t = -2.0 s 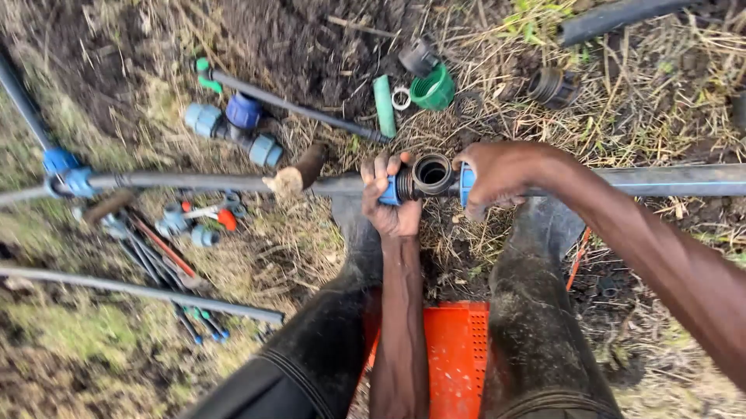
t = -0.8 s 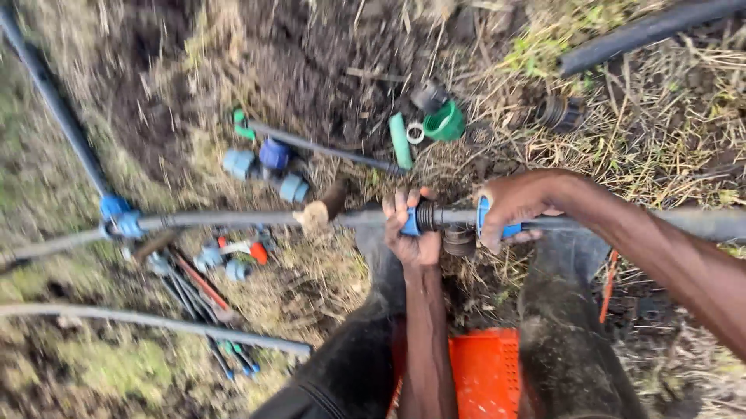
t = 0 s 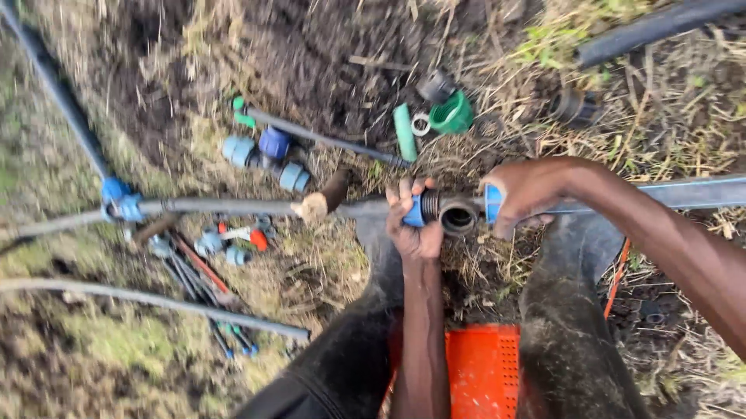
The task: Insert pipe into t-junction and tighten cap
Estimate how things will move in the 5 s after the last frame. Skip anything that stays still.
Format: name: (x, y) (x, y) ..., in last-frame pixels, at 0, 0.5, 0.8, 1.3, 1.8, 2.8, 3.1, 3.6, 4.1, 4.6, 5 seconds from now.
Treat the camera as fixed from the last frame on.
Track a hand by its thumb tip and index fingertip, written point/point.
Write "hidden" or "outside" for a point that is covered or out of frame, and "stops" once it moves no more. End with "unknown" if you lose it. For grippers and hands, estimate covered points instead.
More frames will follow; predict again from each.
black T-junction with blue collar and attached pipe: (462, 211) (464, 213) (466, 209) (465, 207) (461, 206) (467, 190) (464, 200) (464, 191) (464, 188) (460, 195) (456, 197)
thin grey pipe: (256, 207) (264, 212) (265, 213) (265, 213) (267, 225) (267, 220) (261, 214) (264, 209) (272, 216) (269, 221) (256, 212)
left hand: (410, 201)/(398, 206) (410, 197)/(394, 207) (413, 191)/(397, 199) (405, 177)/(406, 185) (418, 204)/(400, 205) (401, 178)/(411, 179) (422, 199)/(400, 198) (414, 184)/(403, 180) (429, 187)/(435, 197) (435, 242)/(434, 189) (439, 212)/(434, 184)
right hand: (507, 238)/(490, 186) (514, 222)/(485, 180) (517, 215)/(494, 181) (512, 190)/(487, 180) (512, 237)/(488, 186) (526, 190)/(495, 162) (505, 231)/(495, 190) (500, 219)/(491, 173) (506, 196)/(491, 162) (513, 185)/(483, 166) (506, 213)/(494, 190)

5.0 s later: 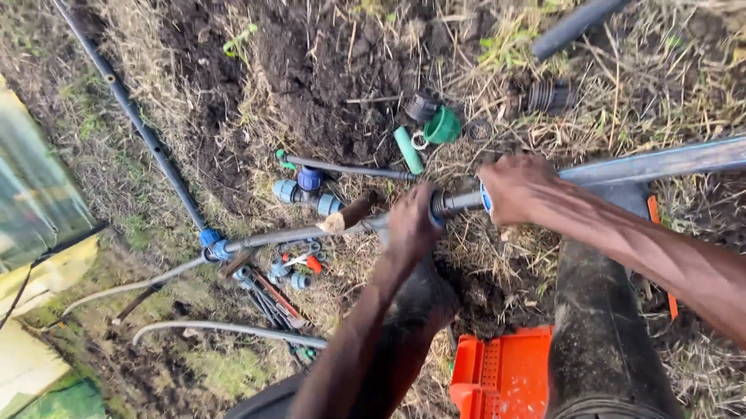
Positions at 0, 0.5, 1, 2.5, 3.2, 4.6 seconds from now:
black T-junction with blue collar and attached pipe: (464, 201) (462, 202) (470, 201) (466, 202) (469, 211) (471, 217)
left hand: (452, 217)/(441, 193) (439, 238)/(448, 198) (447, 235)/(445, 189) (450, 237)/(431, 191) (442, 220)/(432, 190) (447, 244)/(444, 208)
right hand: (513, 209)/(499, 190) (510, 205)/(496, 192) (517, 190)/(484, 170) (496, 230)/(512, 212) (499, 240)/(510, 224) (524, 200)/(484, 185)

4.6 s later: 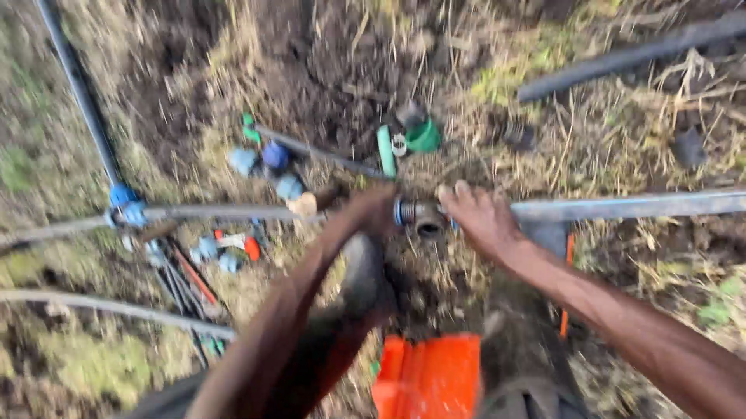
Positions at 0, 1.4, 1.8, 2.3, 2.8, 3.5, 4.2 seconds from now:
black T-junction with blue collar and attached pipe: (429, 216) (436, 206) (440, 210) (442, 217) (529, 280) (494, 179) (510, 176)
thin grey pipe: (245, 212) (253, 196) (260, 210) (256, 208) (254, 204) (264, 210) (262, 202)
left hand: (403, 238)/(404, 204) (410, 228)/(411, 179) (402, 221)/(410, 196) (407, 217)/(410, 200) (401, 199)/(408, 193) (384, 231)/(399, 182) (420, 213)/(410, 181)
right hand: (475, 209)/(447, 189) (462, 242)/(462, 219) (475, 222)/(457, 190) (468, 235)/(469, 201) (576, 297)/(546, 270) (486, 198)/(501, 171) (411, 193)/(416, 195)

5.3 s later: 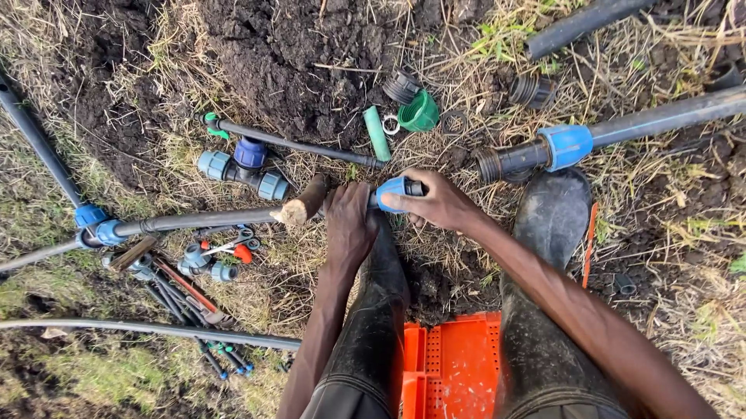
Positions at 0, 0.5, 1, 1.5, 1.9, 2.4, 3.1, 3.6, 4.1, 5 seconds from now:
blue compression cap: (393, 194) (401, 199) (407, 196) (408, 194) (414, 196) (421, 194) (423, 195) (431, 194) (427, 209) (429, 205)
small black ring: (415, 187) hidden hidden hidden hidden hidden (443, 191) (452, 190) (447, 210) (434, 205)
left hand: (370, 214)/(374, 195) (363, 216)/(374, 200) (370, 219)/(373, 192) (367, 220)/(374, 200) (370, 216)/(375, 203) (368, 216)/(373, 202) (373, 219)/(378, 197) (399, 219)/(399, 189) (424, 201)/(440, 184) (416, 174)/(434, 183)
right hand: (391, 205)/(397, 191) (394, 200)/(400, 193) (398, 198)/(410, 186) (401, 208)/(404, 180) (415, 192)/(417, 191) (414, 194)/(419, 181) (419, 222)/(413, 181) (438, 220)/(427, 174) (435, 246)/(432, 181) (426, 226)/(462, 236)

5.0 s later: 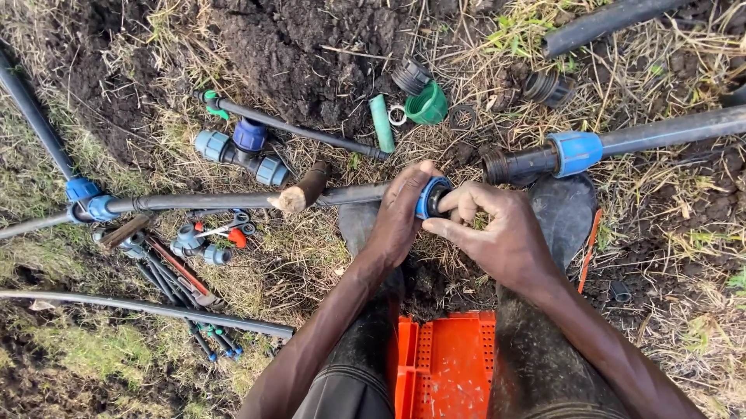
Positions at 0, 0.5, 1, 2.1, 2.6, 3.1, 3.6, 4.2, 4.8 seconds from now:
blue compression cap: (434, 199) (416, 191) (411, 193) (380, 171) (374, 162) (375, 165) (378, 167) (384, 171) (366, 190)
small black ring: (439, 200) (435, 192) hidden (481, 156) (457, 157) (435, 160) (399, 166) (386, 163) (364, 148)
left hand: (424, 166)/(441, 177) (423, 168)/(435, 170) (425, 176)/(427, 160) (362, 164)/(380, 143) (377, 156)/(376, 138) (378, 158)/(379, 138) (378, 157)/(388, 141) (386, 163)/(389, 143) (362, 156)/(375, 160)
right hand: (431, 221)/(467, 233) (441, 216)/(458, 214) (443, 189)/(419, 200) (463, 173)/(462, 173) (446, 181)/(440, 174) (430, 180)/(433, 171) (400, 188)/(400, 165) (396, 176)/(387, 169) (399, 130)/(395, 112)

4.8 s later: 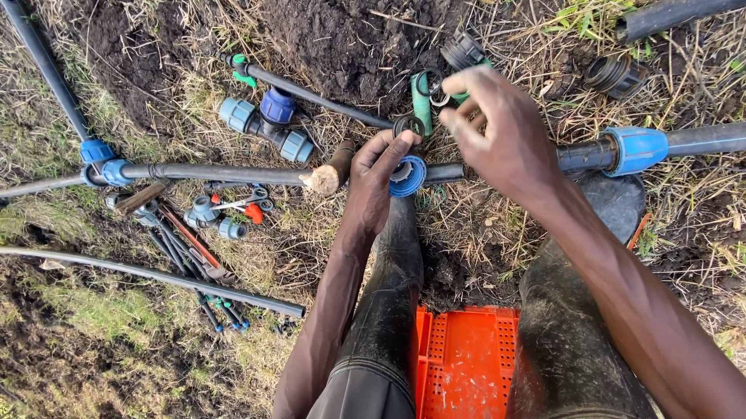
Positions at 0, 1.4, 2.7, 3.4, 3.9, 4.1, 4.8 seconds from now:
black T-junction with blue collar and attached pipe: (580, 157) (580, 157) (580, 157) (550, 166) (569, 162) (564, 162) (570, 174)
blue compression cap: (406, 176) (423, 203) (508, 229) (512, 205) (504, 199) (513, 197) (503, 199)
small black ring: (408, 129) (444, 174) (540, 195) (520, 168) (519, 161) (522, 165) hidden
left hand: (407, 139)/(417, 144) (435, 161)/(452, 161) (530, 196)/(539, 202) (508, 168)/(528, 177) (494, 153)/(510, 170) (500, 166)/(509, 177) (532, 195)/(530, 192)
right hand: (448, 112)/(446, 93) (464, 171)/(454, 174) (573, 215)/(567, 218) (541, 193)/(573, 153) (558, 191)/(583, 147) (549, 188)/(586, 156) (560, 198)/(599, 183)

